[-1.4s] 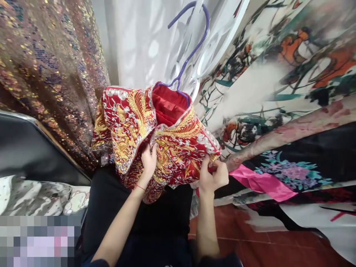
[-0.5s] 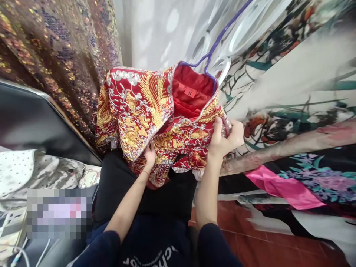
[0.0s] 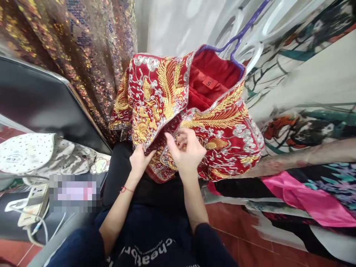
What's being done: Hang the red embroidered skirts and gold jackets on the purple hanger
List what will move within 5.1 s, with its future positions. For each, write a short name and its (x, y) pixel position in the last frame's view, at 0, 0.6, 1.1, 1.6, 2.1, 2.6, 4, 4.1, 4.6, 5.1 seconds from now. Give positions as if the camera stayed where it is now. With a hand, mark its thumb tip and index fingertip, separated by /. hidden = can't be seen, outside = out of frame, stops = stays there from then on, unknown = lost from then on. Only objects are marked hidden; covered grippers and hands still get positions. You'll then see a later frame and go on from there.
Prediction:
red and gold embroidered jacket: (181, 119) (186, 121) (184, 118) (186, 122) (179, 113) (187, 122) (180, 116) (178, 116) (177, 112) (179, 110)
left hand: (155, 152)/(147, 153) (170, 165)/(166, 171) (178, 170)/(175, 176) (175, 163)/(176, 165) (178, 141)/(175, 141) (205, 81)/(193, 76) (154, 132)/(153, 132) (156, 145)/(156, 147) (153, 149)/(151, 149) (161, 159)/(159, 158)
right hand: (169, 134)/(176, 132) (178, 111)/(177, 117) (212, 109)/(237, 80) (209, 120)/(219, 113) (221, 122)/(236, 108) (224, 98)/(221, 101) (178, 157)/(179, 158) (170, 157)/(170, 160) (166, 159)/(163, 158) (163, 161)/(164, 161)

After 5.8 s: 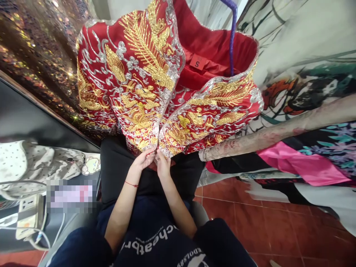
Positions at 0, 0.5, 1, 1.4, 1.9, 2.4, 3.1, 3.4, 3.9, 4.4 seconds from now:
left hand: (154, 149)/(149, 151) (157, 149)/(151, 153) (156, 146)/(155, 147) (158, 147)/(156, 147) (158, 147)/(157, 147) (156, 148)/(154, 145) (156, 150)/(154, 146) (156, 150)/(155, 146) (155, 160)/(153, 150) (152, 166)/(150, 167)
right hand: (158, 150)/(160, 152) (158, 150)/(159, 146) (157, 150)/(159, 145) (158, 150)/(159, 147) (160, 148)/(159, 148) (157, 150)/(156, 156) (157, 151)/(158, 146) (158, 151)/(158, 151) (160, 151)/(156, 150) (166, 135)/(162, 134)

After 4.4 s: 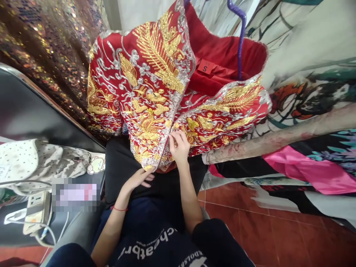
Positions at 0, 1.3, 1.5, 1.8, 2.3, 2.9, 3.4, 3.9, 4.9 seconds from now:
red and gold embroidered jacket: (171, 98) (171, 107) (168, 109) (171, 108) (168, 104) (166, 106) (172, 107) (175, 101) (170, 103)
left hand: (157, 167)/(154, 168) (162, 146)/(161, 148) (163, 145)/(158, 151) (165, 149)/(159, 155) (167, 117)/(167, 123) (167, 130)/(163, 133) (168, 40)/(155, 34) (152, 36)/(124, 63) (146, 47)/(132, 65)
right hand: (171, 136)/(167, 135) (194, 88)/(184, 81) (190, 91)/(182, 86) (184, 101)/(181, 84) (172, 106)/(179, 86) (170, 115)/(177, 89) (219, 82)/(246, 48) (250, 61)/(227, 81) (243, 71)/(223, 85)

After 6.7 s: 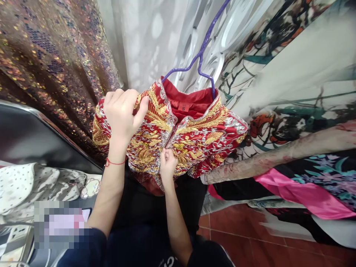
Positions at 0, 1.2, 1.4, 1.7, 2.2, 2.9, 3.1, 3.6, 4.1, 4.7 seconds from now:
red and gold embroidered jacket: (168, 133) (168, 126) (169, 127) (170, 126) (163, 126) (166, 132) (163, 130) (187, 150) (197, 169) (273, 185)
red embroidered skirt: (153, 184) (153, 184) (153, 184) (153, 184) (153, 184) (153, 184) (153, 184) (154, 148) (156, 163) (156, 192)
left hand: (147, 97)/(138, 108) (156, 166)/(151, 172) (147, 165)/(144, 171) (136, 164)/(132, 170) (147, 155)/(143, 163) (89, 114)/(90, 123) (67, 84)/(74, 82) (147, 94)/(138, 102) (142, 95)/(136, 107) (139, 98)/(137, 108)
right hand: (164, 150)/(162, 157) (148, 172)/(150, 170) (151, 171)/(153, 169) (160, 165)/(158, 169) (185, 103)/(206, 89) (188, 108)/(200, 97) (190, 111)/(197, 98) (195, 115)/(199, 100) (222, 130)/(215, 126) unknown

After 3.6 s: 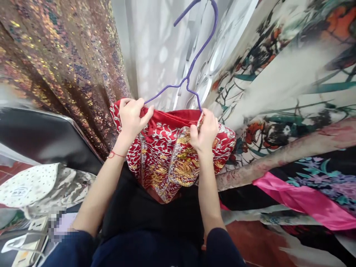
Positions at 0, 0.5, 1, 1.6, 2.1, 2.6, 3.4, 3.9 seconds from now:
red and gold embroidered jacket: (186, 152) (195, 173) (267, 192) outside (199, 242) outside outside hidden
red embroidered skirt: (159, 152) (158, 165) (158, 184) hidden hidden hidden hidden hidden
purple hanger: (188, 77) (189, 78) (187, 77) (182, 83) stops
left hand: (153, 106)/(146, 112) (149, 106)/(144, 116) (146, 109)/(145, 116) (180, 205)/(175, 173) (157, 194)/(158, 188) (128, 249)/outside (76, 264)/(88, 256) unknown
right hand: (192, 122)/(196, 109) (215, 134)/(211, 131) outside (251, 164)/(231, 168) (137, 220)/(139, 216) (194, 180)/(191, 179) (174, 244)/(176, 222) unknown

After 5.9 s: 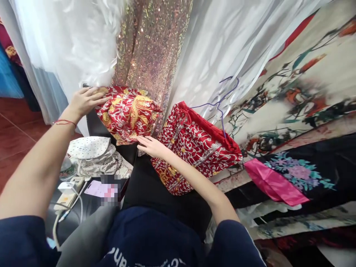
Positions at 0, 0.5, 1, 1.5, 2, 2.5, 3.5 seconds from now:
red and gold embroidered jacket: (127, 113) (117, 107) stops
red embroidered skirt: (195, 148) (195, 148) (204, 152) (223, 157) (223, 160) (212, 158) (230, 163)
purple hanger: (219, 102) (219, 102) (219, 101) (227, 101) (229, 103) stops
left hand: (101, 98)/(107, 102) (95, 103)/(92, 107) (189, 102)/(191, 98) (189, 114)/(184, 119) (191, 118)/(187, 121) (189, 121)/(188, 121) (187, 122)/(188, 121)
right hand: (144, 148)/(138, 147) (165, 143)/(162, 139) (179, 129)/(180, 120) (187, 129)/(186, 128) (191, 138)/(191, 140) (216, 151)/(216, 153) (188, 135)/(189, 124)

